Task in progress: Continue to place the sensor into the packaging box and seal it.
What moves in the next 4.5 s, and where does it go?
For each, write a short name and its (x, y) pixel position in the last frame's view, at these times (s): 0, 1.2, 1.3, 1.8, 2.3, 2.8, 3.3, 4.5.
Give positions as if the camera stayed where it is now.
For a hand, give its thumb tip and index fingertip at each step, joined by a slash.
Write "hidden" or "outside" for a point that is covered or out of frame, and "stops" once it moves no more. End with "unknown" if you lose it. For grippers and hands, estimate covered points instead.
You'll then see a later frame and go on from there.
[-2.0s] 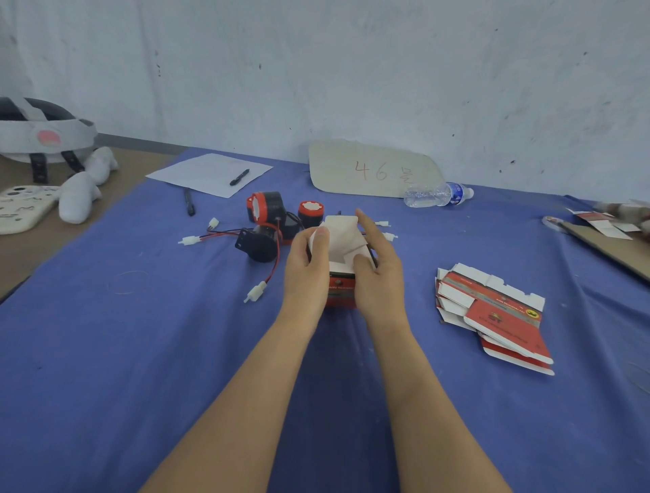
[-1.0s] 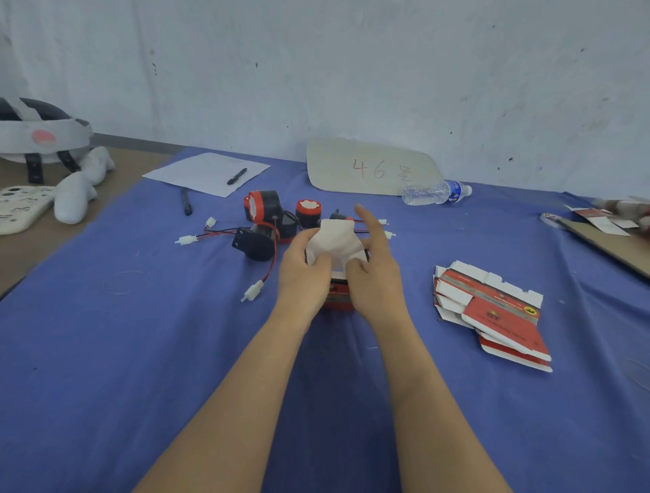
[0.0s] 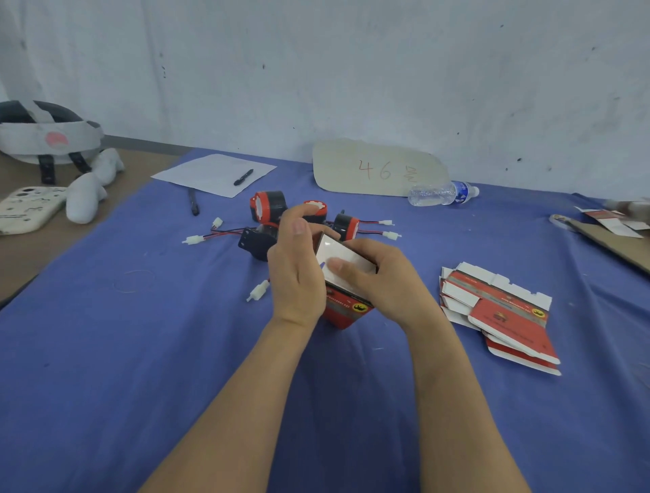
red and white packaging box: (344, 285) (350, 263) (350, 242) (342, 273) (342, 272) (348, 276) (327, 246) (331, 247)
left hand: (297, 212)/(329, 205) (320, 228)/(341, 228) (317, 225)/(346, 228) (326, 245)/(316, 241) (316, 272)/(313, 244) (319, 249)/(317, 241) (318, 221)/(317, 217) (316, 228)/(317, 212)
right hand: (330, 257)/(329, 250) (332, 251)/(336, 235) (327, 258)/(338, 243) (382, 254)/(368, 240) (365, 254)/(360, 259) (366, 273)/(368, 259) (390, 226)/(359, 232) (354, 237)/(335, 257)

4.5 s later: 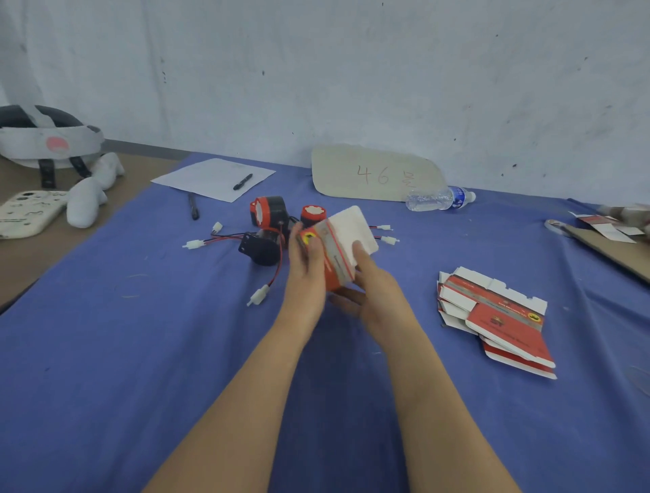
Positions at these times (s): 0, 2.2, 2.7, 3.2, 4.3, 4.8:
red and white packaging box: (331, 252) (347, 282) (339, 290) (348, 287) stops
red and black wired sensor: (270, 212) (381, 248) (335, 274) stops
left hand: (317, 233)/(317, 218) (306, 221)/(303, 208) (308, 260)/(316, 259) (331, 267)/(309, 244) (340, 272)/(291, 243) (331, 264)/(303, 229)
right hand: (353, 243)/(335, 262) (385, 231)/(403, 237) (344, 253)/(357, 286) (379, 242)/(393, 227) (395, 252)/(400, 262) (412, 231)/(388, 243)

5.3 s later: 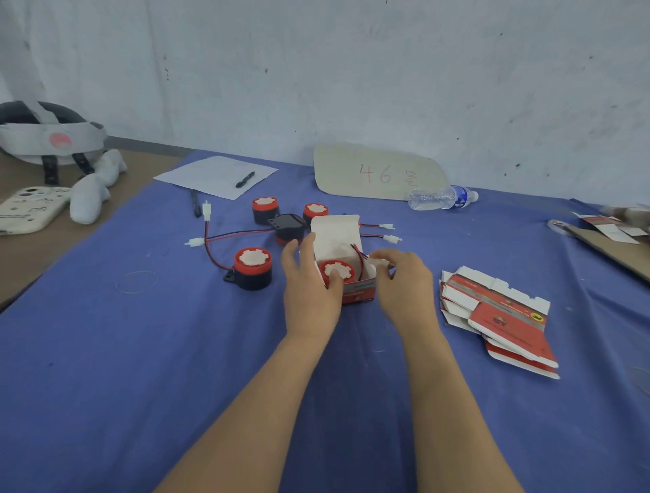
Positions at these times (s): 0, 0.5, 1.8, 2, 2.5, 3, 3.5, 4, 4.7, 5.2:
red and white packaging box: (351, 286) (338, 260) (320, 259) (318, 259) (320, 257) (331, 255) (333, 252) (336, 254) (339, 256) (335, 280)
red and black wired sensor: (338, 272) (333, 269) (323, 265) (320, 265) (322, 265) (327, 262) hidden hidden hidden (328, 270)
left hand: (332, 264)/(311, 227) (353, 280)/(356, 267) (359, 285)/(348, 241) (355, 286)/(343, 247) (354, 283)/(352, 257) (354, 273)/(356, 274) (351, 270)/(355, 259) (353, 279)/(354, 255) (359, 279)/(359, 260) (296, 246)/(318, 247)
right hand: (386, 259)/(373, 249) (393, 272)/(368, 268) (390, 242)/(382, 234) (382, 248)/(375, 238) (383, 242)/(374, 231) (379, 246)/(373, 232) (363, 259)/(354, 251) (364, 270)/(349, 267) (358, 250)/(355, 252) (354, 272)/(383, 241)

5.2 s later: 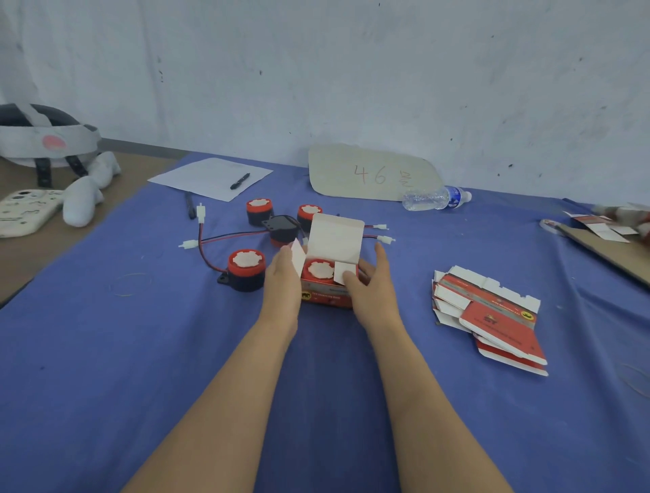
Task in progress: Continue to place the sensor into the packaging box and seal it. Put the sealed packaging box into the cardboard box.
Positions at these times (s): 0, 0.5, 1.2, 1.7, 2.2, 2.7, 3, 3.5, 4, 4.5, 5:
red and white packaging box: (328, 281) (330, 279) (335, 282) (337, 281) (335, 276) outside hidden hidden hidden hidden hidden
red and white packaging box: (493, 314) (493, 314) (493, 314) (493, 314) (493, 314) (493, 314) (493, 314) (499, 314) (484, 299) (495, 306) (508, 307)
left hand: (289, 247)/(311, 248) (310, 268)/(288, 234) (321, 266)/(331, 253) (316, 262)/(336, 259) (311, 274)/(316, 265) outside unknown
right hand: (347, 272)/(376, 241) (348, 277)/(359, 236) (341, 272)/(338, 254) (348, 269)/(362, 249) (351, 274)/(364, 254) outside unknown

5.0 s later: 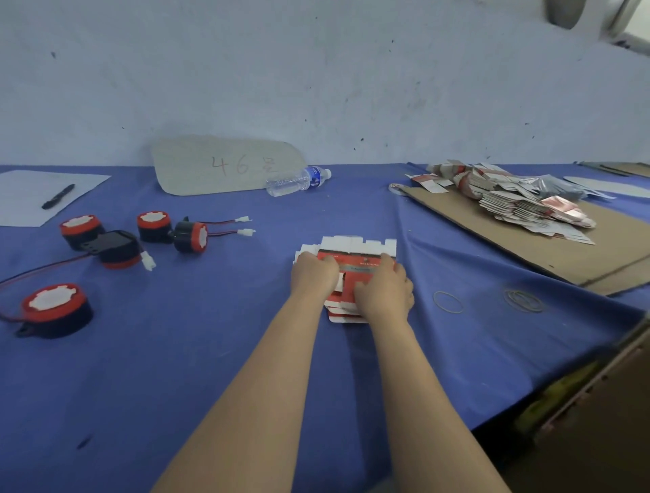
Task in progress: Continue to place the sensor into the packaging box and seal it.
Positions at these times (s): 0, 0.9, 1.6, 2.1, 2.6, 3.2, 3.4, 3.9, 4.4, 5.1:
red and white packaging box: (352, 272) (167, 252) (178, 268) (159, 269) (165, 276) (174, 275) (173, 275) (167, 264) (172, 278) (152, 281)
left hand: (320, 262)/(320, 268) (126, 244)/(131, 224) (141, 255)/(141, 224) (133, 271)/(128, 241) (135, 269)/(138, 242) (137, 258)/(156, 243) (139, 263)/(157, 242) (147, 253)/(149, 236) (140, 247)/(131, 245) (99, 245)/(137, 246)
right hand: (366, 282)/(385, 255) (199, 235)/(174, 251) (195, 253)/(198, 231) (180, 236)/(151, 246) (180, 273)/(162, 254) (176, 267)/(186, 246) (180, 266)/(187, 245) (192, 251)/(193, 232) (186, 253)/(170, 275) (213, 239)/(191, 261)

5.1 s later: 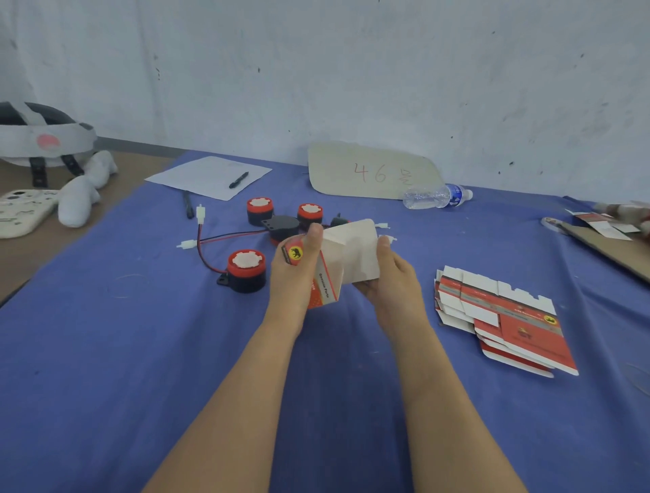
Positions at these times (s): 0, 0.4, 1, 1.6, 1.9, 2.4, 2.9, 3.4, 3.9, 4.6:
red and white packaging box: (325, 264) (331, 270) (346, 266) (342, 283) (343, 284) (341, 292) (341, 292) (328, 279) (335, 283) (336, 287)
red and black wired sensor: (246, 270) (246, 270) (246, 270) (246, 270) (270, 254) (324, 219) (349, 255) (341, 267) (354, 254) (338, 279)
left hand: (310, 223)/(316, 231) (308, 220)/(343, 240) (323, 242)/(324, 236) (303, 269)/(305, 269) (277, 256)/(249, 230) (345, 231)/(311, 184) (301, 257)/(282, 250) (312, 264)/(322, 264) (310, 253)/(318, 256) (312, 238)/(308, 223)
right hand: (379, 238)/(353, 255) (368, 242)/(359, 273) (360, 250)/(357, 254) (379, 262)/(380, 295) (377, 274)/(369, 277) (370, 227)/(375, 208) (355, 241)/(369, 259) (323, 266)/(336, 252) (350, 234)/(360, 231) (353, 258)/(349, 280)

